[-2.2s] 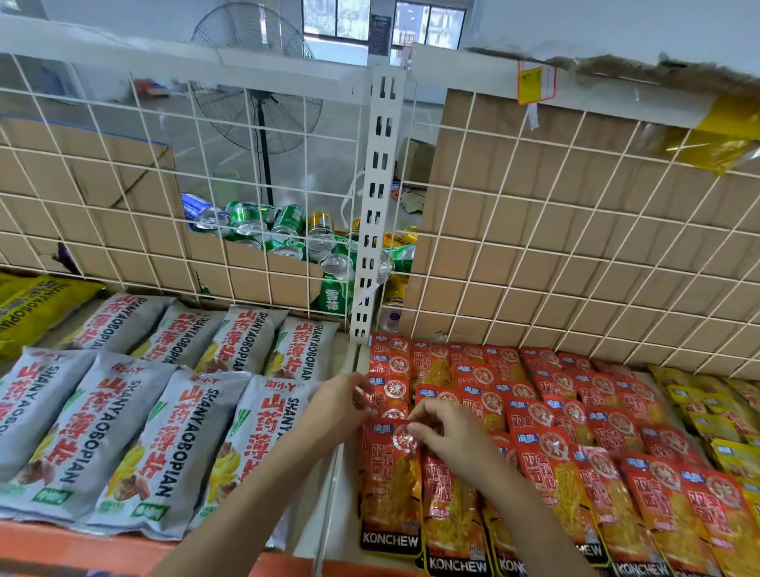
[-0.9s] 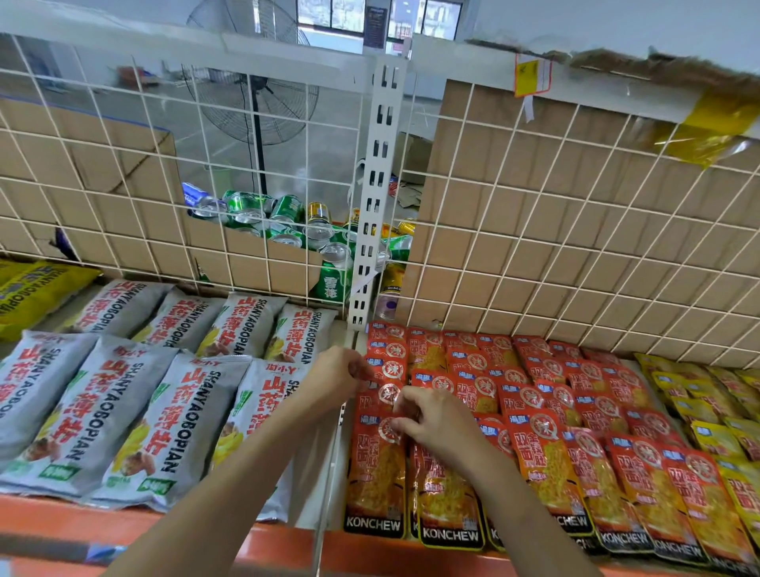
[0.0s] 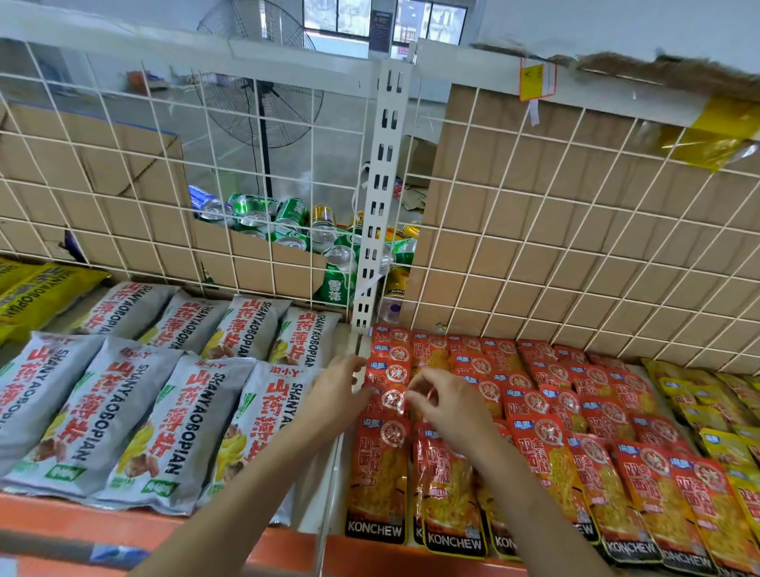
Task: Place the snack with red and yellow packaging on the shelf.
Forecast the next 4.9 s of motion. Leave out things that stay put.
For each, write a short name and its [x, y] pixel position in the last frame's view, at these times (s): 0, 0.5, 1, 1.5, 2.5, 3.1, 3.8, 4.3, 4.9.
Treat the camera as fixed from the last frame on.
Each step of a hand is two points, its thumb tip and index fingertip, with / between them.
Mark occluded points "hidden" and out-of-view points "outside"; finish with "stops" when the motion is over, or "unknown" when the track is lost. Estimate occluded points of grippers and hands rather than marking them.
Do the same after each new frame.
left hand: [376, 380]/[367, 351] [406, 416]/[375, 353] [402, 414]/[377, 354] [405, 413]/[374, 353] [395, 396]/[388, 356] [387, 388]/[371, 342] [385, 382]/[380, 340] [388, 378]/[377, 334] [407, 365]/[416, 340]
right hand: [403, 389]/[406, 390] [398, 362]/[400, 357] [398, 367]/[401, 363] [398, 348]/[403, 343] [399, 361]/[409, 367] [402, 352]/[406, 354] [404, 338]/[406, 339] [411, 330]/[413, 328] [470, 376]/[468, 364]

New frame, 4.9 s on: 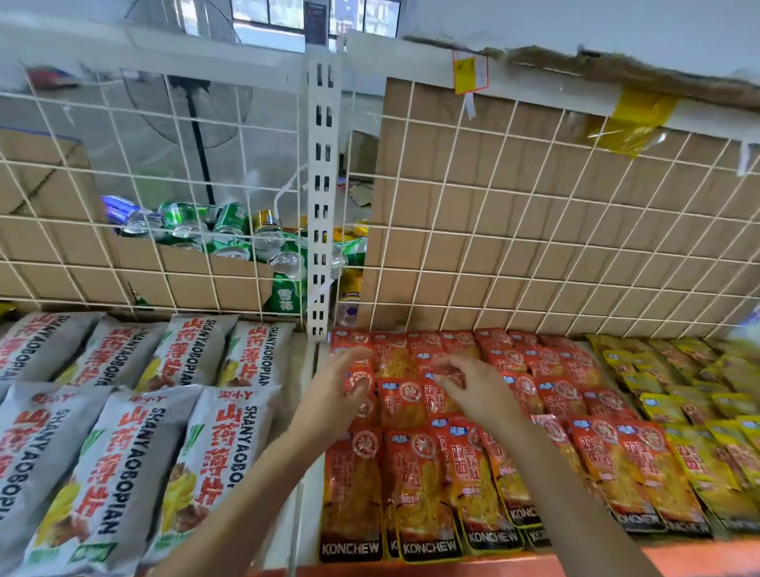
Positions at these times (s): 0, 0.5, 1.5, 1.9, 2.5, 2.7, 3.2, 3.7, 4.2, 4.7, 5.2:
red and yellow KONCHEW snack packet: [403, 404] [404, 408] [395, 393] [394, 388] [396, 385] [396, 387] [399, 382] [398, 379] [398, 379] hidden hidden
red and yellow KONCHEW snack packet: [419, 495] [419, 495] [419, 495] [419, 495] [419, 487] [418, 490] [432, 454] [469, 456] [474, 461] [470, 458] [438, 456]
red and yellow KONCHEW snack packet: hidden hidden hidden hidden hidden hidden [414, 522] [413, 493] [413, 485] [410, 426] [398, 411]
left hand: [368, 371]/[376, 343] [409, 389]/[403, 359] [398, 353]/[396, 351] [390, 347]/[391, 347] [391, 342]/[394, 338] [388, 351]/[392, 348] [397, 386]/[400, 383] [417, 460]/[422, 409] [423, 452]/[429, 412] [405, 379]/[414, 366] [395, 364]/[404, 353]
right hand: [433, 374]/[430, 361] [430, 382]/[426, 359] [428, 381]/[424, 356] [429, 379]/[423, 354] [407, 428]/[404, 408] [403, 450]/[404, 421] [436, 396]/[441, 399] [469, 391]/[472, 400] [474, 396]/[474, 404] [469, 396]/[471, 403] [434, 392]/[437, 399]

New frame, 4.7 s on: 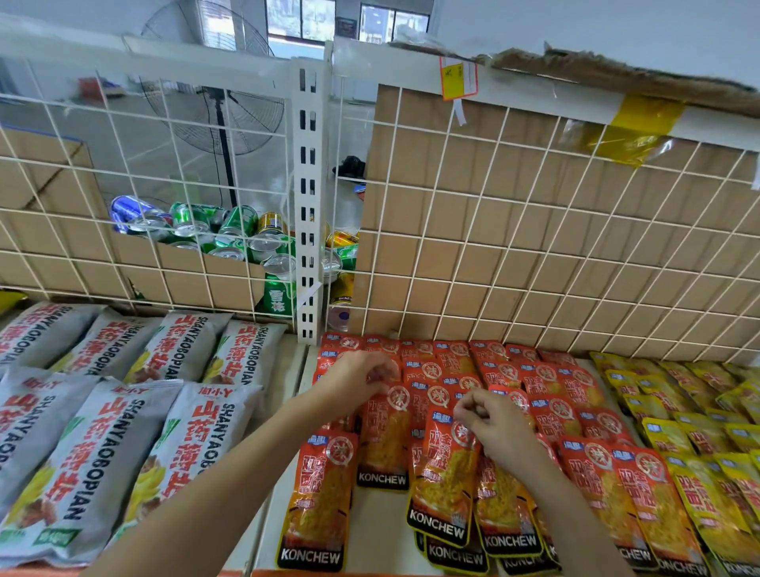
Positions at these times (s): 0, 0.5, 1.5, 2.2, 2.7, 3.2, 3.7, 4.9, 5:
red and yellow KONCHEW snack packet: [446, 473] [411, 469] [385, 460] [384, 458] [383, 418] stops
red and yellow KONCHEW snack packet: [385, 435] [376, 420] [378, 386] [375, 387] hidden hidden hidden [381, 389] [381, 389]
red and yellow KONCHEW snack packet: [457, 552] [457, 552] [457, 552] [457, 552] [457, 552] [457, 552] [457, 494] [384, 499] [384, 502]
left hand: [389, 387]/[399, 375] [381, 371]/[391, 360] [373, 372]/[380, 368] [375, 366]/[379, 362] [411, 431]/[421, 376] [411, 442]/[415, 383] [448, 444]/[447, 412] [369, 435]/[370, 419] [378, 437]/[376, 414]
right hand: [452, 409]/[452, 417] [415, 402]/[416, 409] [379, 392]/[383, 396] [380, 386]/[385, 385] [434, 399]/[431, 391] [442, 425]/[441, 410] [461, 434]/[467, 394] [456, 431]/[447, 423] [453, 431]/[445, 423]

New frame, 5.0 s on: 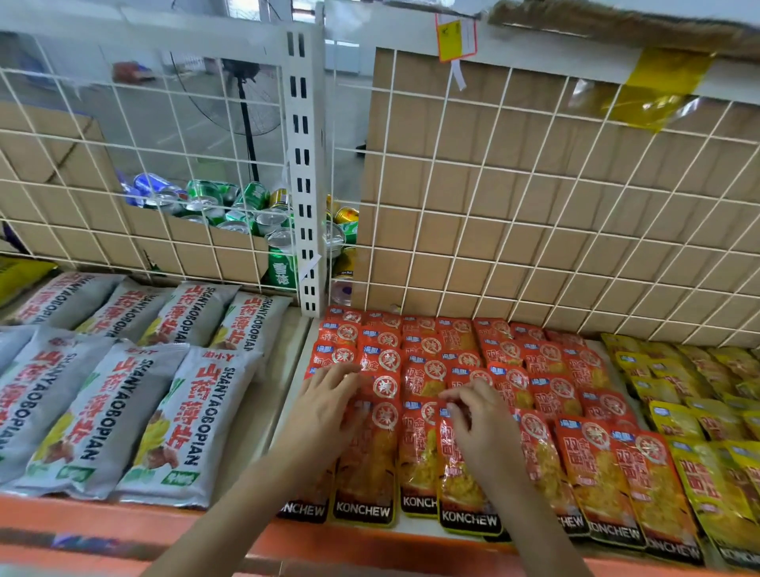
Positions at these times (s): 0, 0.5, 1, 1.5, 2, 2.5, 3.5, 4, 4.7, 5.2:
left hand: [370, 405]/[370, 384] [389, 431]/[373, 387] [367, 460]/[339, 369] [381, 445]/[352, 374] [387, 454]/[369, 375] [395, 435]/[361, 361] [402, 426]/[383, 364] [403, 425]/[382, 362] [397, 429]/[381, 360] [397, 432]/[378, 362]
right hand: [446, 404]/[439, 396] [442, 406]/[436, 398] [383, 414]/[381, 389] [386, 388]/[386, 370] [388, 368]/[387, 374] [387, 354]/[392, 340] [388, 367]/[397, 374] [388, 363]/[396, 375] [377, 364]/[372, 341] [380, 365]/[372, 343]

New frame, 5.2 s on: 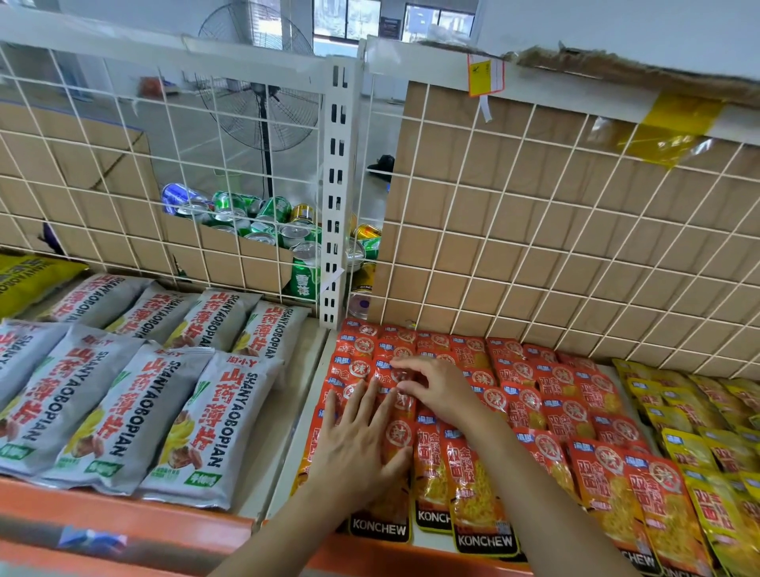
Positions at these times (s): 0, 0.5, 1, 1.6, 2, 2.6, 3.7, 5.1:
red and yellow KONCHEW snack packet: [431, 473] [431, 473] [431, 473] [431, 473] [431, 473] [431, 473] [431, 473] [445, 432]
left hand: [415, 444]/[397, 375] [382, 377]/[382, 347] [381, 374]/[386, 345] [384, 376]/[387, 347] [397, 364]/[401, 334] [438, 378]/[444, 354] [429, 361]/[437, 361] [426, 358]/[435, 356]
right hand: [396, 378]/[389, 357] [407, 368]/[403, 347] [401, 380]/[411, 388] [401, 381]/[409, 387] [445, 371]/[449, 358] [468, 396]/[464, 382] [436, 414]/[444, 404] [445, 386]/[442, 385]

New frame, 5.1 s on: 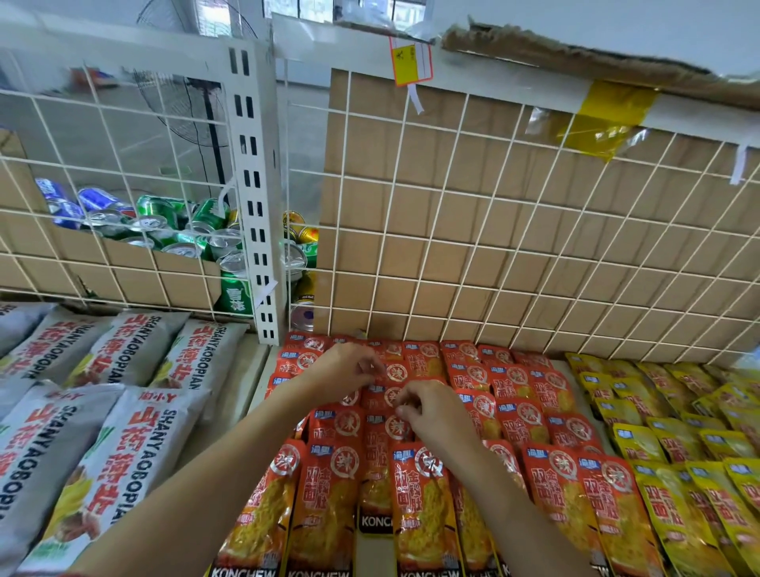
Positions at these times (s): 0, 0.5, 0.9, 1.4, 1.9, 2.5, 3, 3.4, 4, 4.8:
red and yellow KONCHEW snack packet: [424, 512] [424, 512] [424, 512] [425, 503] [393, 515] [389, 515] [383, 512] stops
left hand: [375, 372]/[385, 368] [372, 362]/[385, 352] [372, 366]/[390, 354] [366, 388]/[382, 373] [367, 416]/[382, 390] [370, 416]/[382, 393] [396, 419]/[403, 389] [418, 437]/[413, 388] [405, 365]/[402, 346] [402, 365]/[399, 352]
right hand: [395, 401]/[392, 400] [395, 397]/[393, 395] [414, 407]/[419, 409] [419, 436]/[426, 437] [392, 446]/[403, 446] [389, 444]/[398, 432] [431, 435]/[432, 412] [419, 463]/[424, 415] [446, 393]/[440, 374] [420, 370]/[422, 357]

